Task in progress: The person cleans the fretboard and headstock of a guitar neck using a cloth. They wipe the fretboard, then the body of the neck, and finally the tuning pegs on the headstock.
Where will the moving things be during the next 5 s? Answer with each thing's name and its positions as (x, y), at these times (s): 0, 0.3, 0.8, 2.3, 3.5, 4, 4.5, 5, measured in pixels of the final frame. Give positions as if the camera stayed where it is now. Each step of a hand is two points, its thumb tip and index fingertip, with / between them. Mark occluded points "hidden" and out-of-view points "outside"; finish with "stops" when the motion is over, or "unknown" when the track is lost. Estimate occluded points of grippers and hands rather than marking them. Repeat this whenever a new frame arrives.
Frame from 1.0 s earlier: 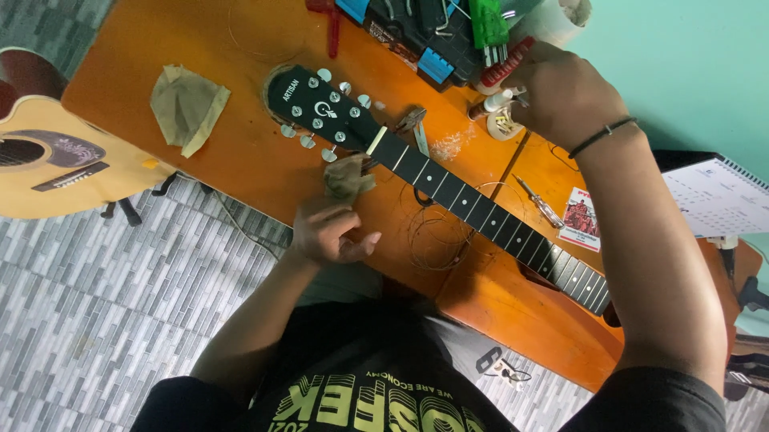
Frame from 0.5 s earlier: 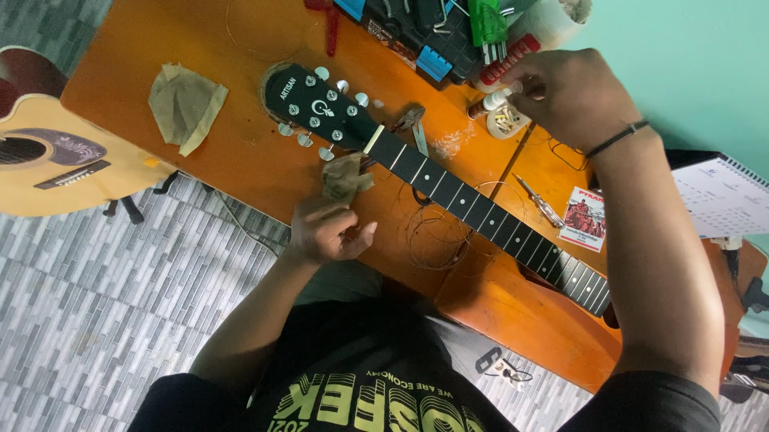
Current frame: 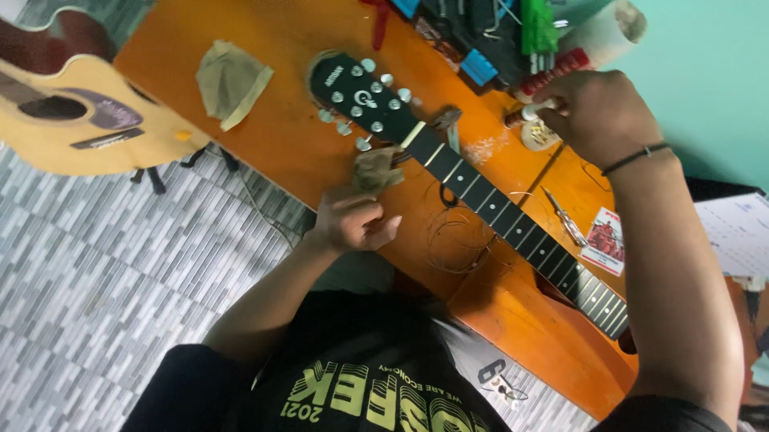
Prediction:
crumpled olive-tan cloth: (377, 169) (376, 170) (366, 185) (303, 126) stops
left hand: (398, 219)/(368, 229) (385, 196)/(369, 204) (352, 190)/(347, 179) (402, 245)/(392, 238) (384, 200)/(396, 248) (379, 194)/(393, 241) (370, 187)/(387, 234) (392, 194)/(359, 217)
right hand: (544, 111)/(541, 98) (551, 127)/(549, 92) (578, 271)/(597, 258) (526, 335)/(528, 340) (549, 323)/(550, 358) (540, 320)/(541, 351) (524, 309)/(526, 343) (578, 317)/(585, 334)

